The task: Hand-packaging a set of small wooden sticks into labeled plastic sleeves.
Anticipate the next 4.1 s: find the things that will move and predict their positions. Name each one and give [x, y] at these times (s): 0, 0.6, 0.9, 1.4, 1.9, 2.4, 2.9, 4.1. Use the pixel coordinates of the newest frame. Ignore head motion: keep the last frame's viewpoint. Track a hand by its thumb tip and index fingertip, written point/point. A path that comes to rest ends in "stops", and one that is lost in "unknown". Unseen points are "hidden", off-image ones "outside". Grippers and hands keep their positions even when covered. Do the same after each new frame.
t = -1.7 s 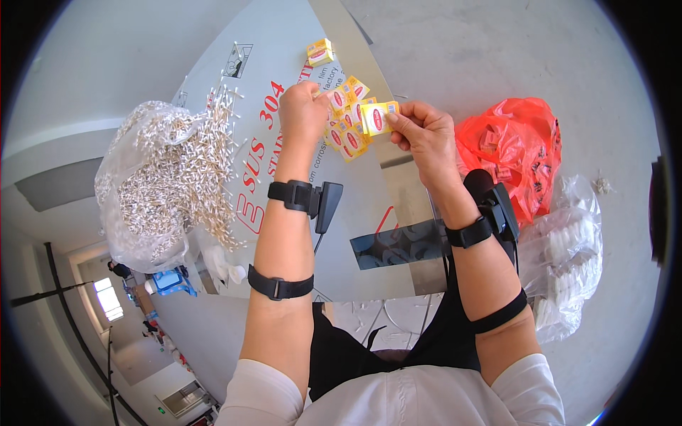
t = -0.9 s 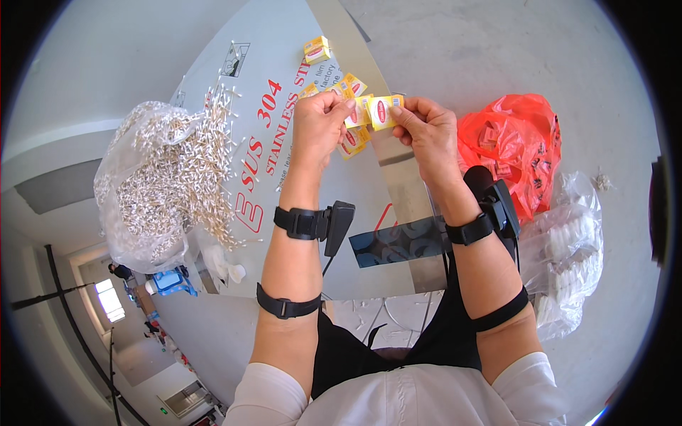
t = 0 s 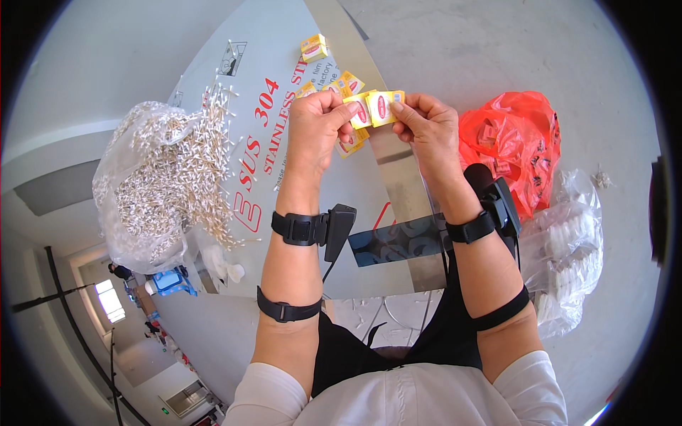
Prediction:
left hand: [358, 104]/[348, 117] [330, 97]/[319, 94] [364, 111]/[357, 116] [312, 120]/[303, 128] [228, 272]/[227, 273] [230, 276]/[230, 275] [337, 147]/[333, 156] [367, 118]/[355, 129]

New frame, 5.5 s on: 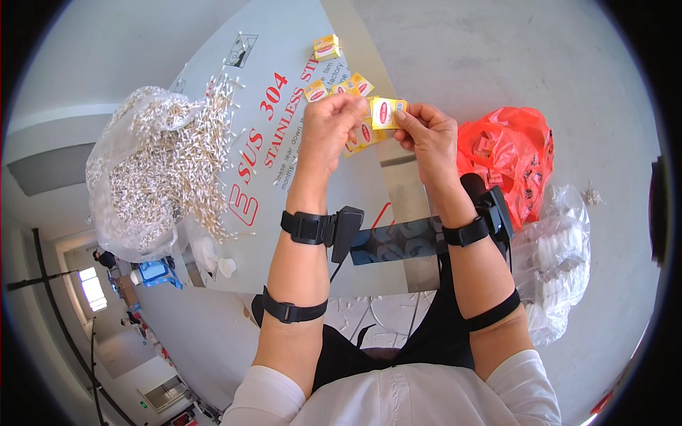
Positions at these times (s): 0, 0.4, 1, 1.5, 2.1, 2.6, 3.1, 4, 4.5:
thin stack of yellow labels: [389, 114] [392, 112] [387, 114] [395, 110] [401, 106] [397, 108] [378, 125] [385, 119] [381, 122]
left hand: [360, 105]/[355, 113] [362, 104]/[353, 111] [376, 113]/[372, 118] [350, 99]/[338, 108] [209, 247]/[209, 248] [226, 264]/[227, 264] [259, 195]/[260, 194] [351, 138]/[339, 142] [360, 126]/[348, 141]
right hand: [397, 109]/[394, 112] [398, 109]/[396, 112] [396, 110]/[394, 113] [405, 107]/[402, 111] [408, 105]/[406, 106] [405, 107]/[403, 109] [386, 120]/[385, 123] [392, 114]/[389, 115] [388, 115]/[385, 118]

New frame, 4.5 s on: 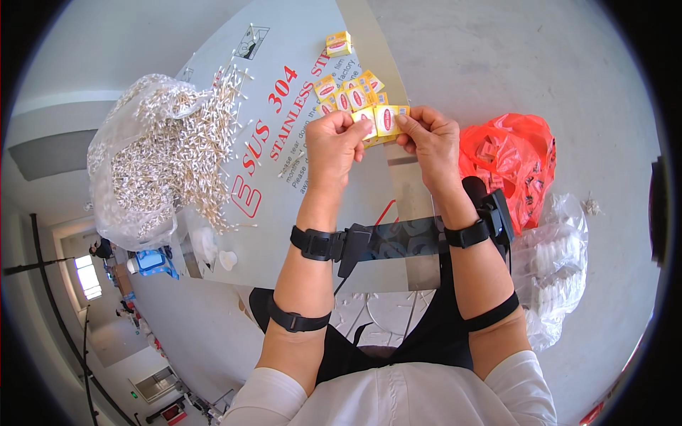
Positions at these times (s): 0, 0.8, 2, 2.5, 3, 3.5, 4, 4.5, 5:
thin stack of yellow labels: [392, 120] [389, 120] [403, 113] [398, 115] [403, 113] [403, 116] [400, 114] [398, 116] [347, 74]
left hand: [371, 123]/[359, 137] [366, 118]/[355, 127] [377, 111]/[363, 121] [390, 113]/[382, 116] [365, 105]/[356, 116] [394, 108]/[389, 109] [394, 109]/[395, 107] [392, 113]/[394, 112] [340, 76]/[342, 76]
right hand: [400, 114]/[396, 116] [398, 115]/[396, 116] [409, 110]/[406, 113] [407, 111]/[404, 115] [412, 109]/[409, 116] [410, 113]/[408, 118] [409, 112]/[407, 109] [415, 108]/[411, 104] [422, 109]/[417, 107]

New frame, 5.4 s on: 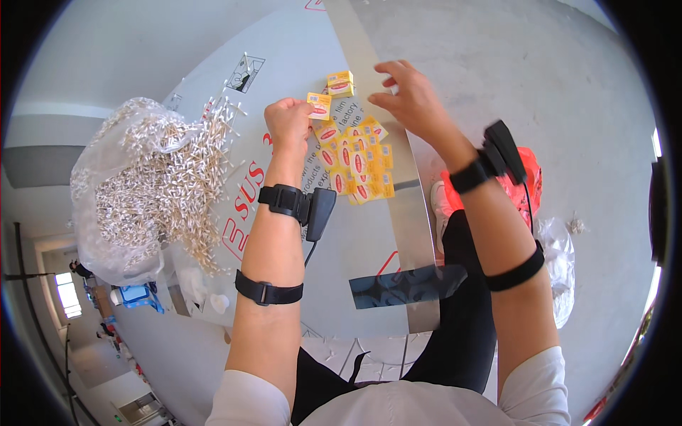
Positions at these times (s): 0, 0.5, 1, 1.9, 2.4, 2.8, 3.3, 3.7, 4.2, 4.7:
thin stack of yellow labels: [319, 106] [327, 98] [334, 101] hidden hidden hidden hidden hidden hidden hidden
thick stack of yellow labels: [340, 84] [338, 84] [338, 88] [338, 97] [338, 97] [339, 98] [339, 96] [336, 100] [345, 92] [345, 92]
yellow paper label: hidden hidden hidden hidden hidden hidden hidden hidden [357, 120] [385, 137]
left hand: [310, 106]/[311, 107] [321, 97]/[320, 100] [327, 98]/[327, 104] [335, 105]/[334, 108] [331, 106]/[332, 110] [332, 104]/[332, 108] [339, 104]/[337, 105] [335, 107]/[332, 108] [347, 110]/[348, 117] [343, 115]/[343, 124]
right hand: [374, 96]/[378, 72] [346, 77]/[345, 73] [349, 88]/[350, 84] [343, 96]/[348, 88] [345, 98]/[347, 89] [343, 96]/[347, 89] [338, 84]/[345, 88] [341, 89]/[347, 86] [362, 103]/[365, 113] [399, 138]/[397, 148]

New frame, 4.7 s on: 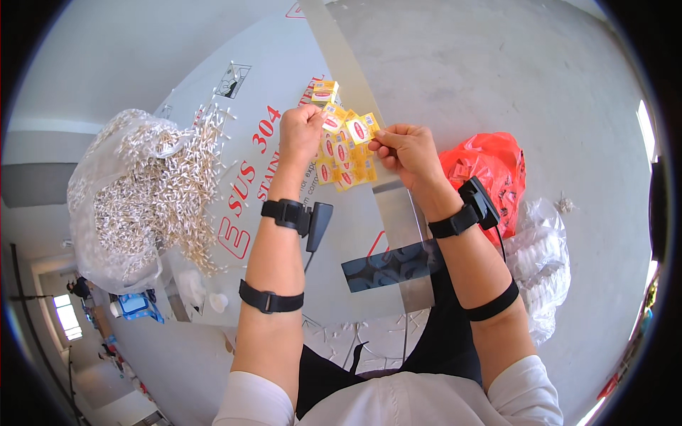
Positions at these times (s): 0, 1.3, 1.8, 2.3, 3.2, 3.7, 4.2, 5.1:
clear plastic sleeve: hidden hidden hidden hidden [300, 346] [355, 346] [367, 349] [396, 344]
left hand: [324, 112]/[325, 121] [330, 369]/[322, 366] [236, 329]/[241, 329] [191, 287]/[190, 289] [296, 357]/[290, 356] [224, 283]/[225, 286] [228, 302]/[230, 300] [398, 346]/[391, 349]
right hand: [377, 129]/[376, 138] [370, 316]/[370, 318] [383, 327]/[383, 329] [360, 317]/[361, 320] [296, 359]/[284, 332] [357, 345]/[361, 351] [372, 346]/[372, 349] [397, 351]/[398, 350]

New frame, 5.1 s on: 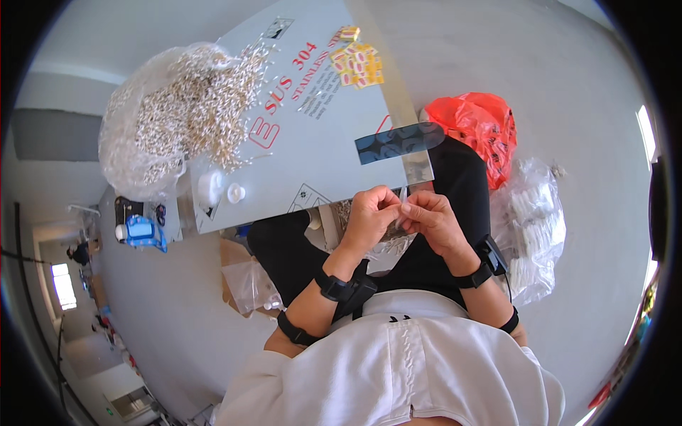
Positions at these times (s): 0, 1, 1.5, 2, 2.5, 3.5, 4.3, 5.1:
clear plastic sleeve: [402, 208] [440, 179] [455, 131] [457, 127] [442, 129] [428, 137] stops
bunch of wooden cotton swabs: hidden hidden hidden hidden hidden hidden [232, 148] [250, 128]
left hand: [404, 206]/[398, 211] [407, 182]/[411, 176] [438, 131]/[435, 126] [435, 121]/[439, 117] [424, 122]/[427, 119] [363, 130]/[360, 128] [247, 152]/[238, 146] [252, 133]/[249, 128]
right hand: [404, 206]/[405, 210] [415, 198]/[420, 198] [451, 149]/[447, 154] [448, 140]/[446, 144] [435, 143]/[434, 147] [434, 162]/[440, 166] [341, 170]/[347, 170] [335, 153]/[340, 153]

